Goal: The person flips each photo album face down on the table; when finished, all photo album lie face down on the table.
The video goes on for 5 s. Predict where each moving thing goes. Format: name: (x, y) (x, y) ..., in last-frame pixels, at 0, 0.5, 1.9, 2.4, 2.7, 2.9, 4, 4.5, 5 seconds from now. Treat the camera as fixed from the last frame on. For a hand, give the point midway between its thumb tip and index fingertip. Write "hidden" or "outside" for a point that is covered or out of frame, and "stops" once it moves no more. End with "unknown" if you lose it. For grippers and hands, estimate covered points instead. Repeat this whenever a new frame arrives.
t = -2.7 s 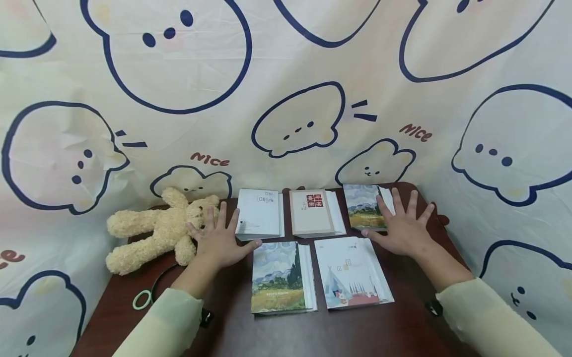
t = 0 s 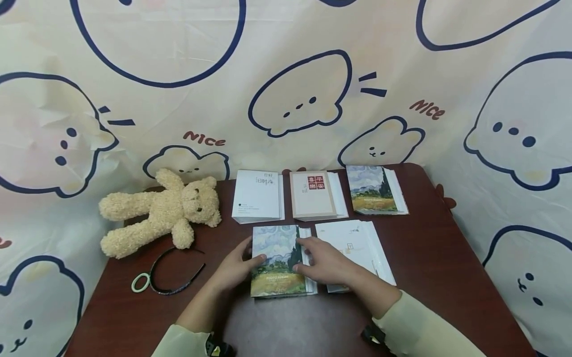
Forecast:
left hand: (254, 245) (253, 246) (244, 243) (243, 241) (243, 239) (244, 238) (251, 241) (260, 241) (269, 239)
right hand: (289, 253) (288, 255) (279, 258) (273, 258) (270, 258) (270, 258) (268, 252) (274, 242) (283, 239)

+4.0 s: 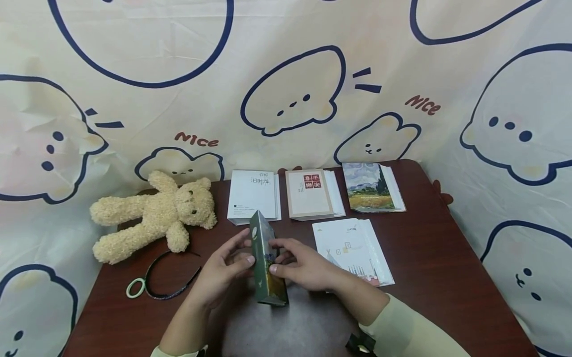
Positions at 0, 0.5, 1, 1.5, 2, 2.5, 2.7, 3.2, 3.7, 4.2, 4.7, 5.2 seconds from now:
photo album with wheat field painting cover: (268, 261) (273, 258) (281, 255) (290, 255) (298, 256) (301, 257) (300, 257) (293, 259) (285, 260) (278, 262) (273, 262) (272, 263)
left hand: (247, 243) (256, 243) (265, 241) (275, 242) (279, 249) (280, 252) (279, 254) (272, 257) (264, 260) (258, 262) (252, 263) (252, 263)
right hand: (264, 254) (270, 244) (279, 241) (289, 240) (299, 238) (306, 239) (307, 240) (304, 242) (300, 247) (294, 248) (290, 251) (290, 252)

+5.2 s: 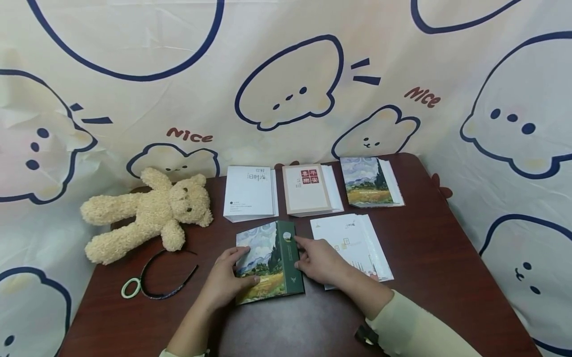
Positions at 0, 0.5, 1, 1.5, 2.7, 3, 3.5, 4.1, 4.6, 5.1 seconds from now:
left hand: (249, 262) (250, 262) (256, 258) (274, 254) (302, 249) (308, 251) (316, 255) (318, 256) (316, 254) (312, 252)
right hand: (288, 249) (291, 250) (294, 248) (317, 243) (353, 241) (358, 242) (365, 247) (365, 248) (363, 249) (358, 250)

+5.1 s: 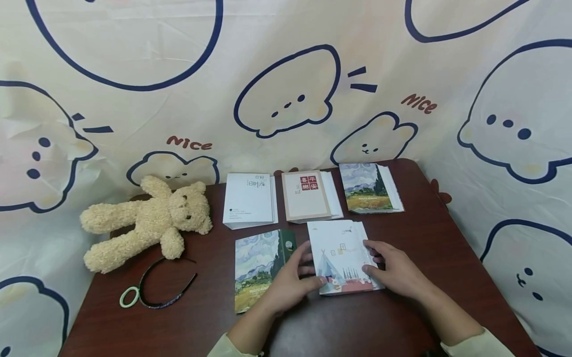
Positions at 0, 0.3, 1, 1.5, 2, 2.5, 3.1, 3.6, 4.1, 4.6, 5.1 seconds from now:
white and blue photo album with tent illustration: (344, 257) (341, 256) (335, 255) (332, 253) (329, 252) (324, 252) (319, 252) (316, 252) (315, 251) (322, 258) (326, 257)
left hand: (312, 258) (309, 256) (306, 252) (304, 253) (302, 253) (302, 253) (301, 253) (302, 253) (304, 253) (310, 259) (313, 262)
right hand: (358, 256) (355, 255) (345, 256) (340, 256) (338, 255) (332, 255) (324, 257) (321, 258) (317, 261) (325, 256) (334, 246)

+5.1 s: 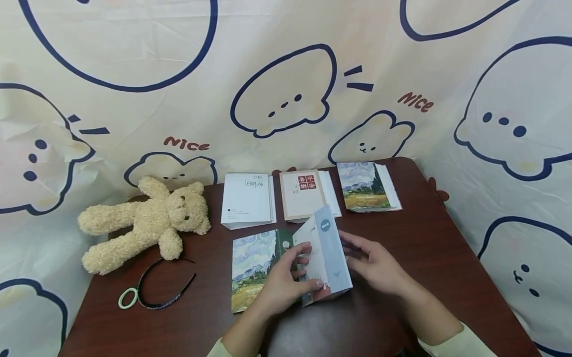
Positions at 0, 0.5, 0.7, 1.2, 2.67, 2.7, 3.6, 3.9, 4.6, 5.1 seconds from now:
white and blue photo album with tent illustration: (324, 256) (331, 257) (335, 257) (344, 258) (346, 260) (346, 260) (341, 262) (339, 262) stops
left hand: (311, 261) (317, 265) (319, 266) (325, 267) (326, 270) (326, 269) (323, 268) (320, 267) (319, 261) (321, 250)
right hand: (332, 245) (343, 243) (349, 242) (360, 243) (367, 248) (367, 248) (361, 255) (359, 255) (356, 253) (358, 242)

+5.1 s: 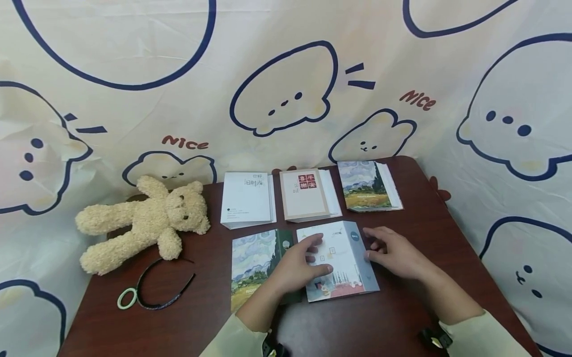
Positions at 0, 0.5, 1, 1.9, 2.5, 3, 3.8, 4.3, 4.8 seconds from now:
left hand: (322, 251) (331, 237) (341, 224) (346, 205) (347, 200) (347, 202) (349, 205) (352, 204) (353, 199)
right hand: (359, 242) (365, 225) (372, 212) (378, 195) (375, 190) stops

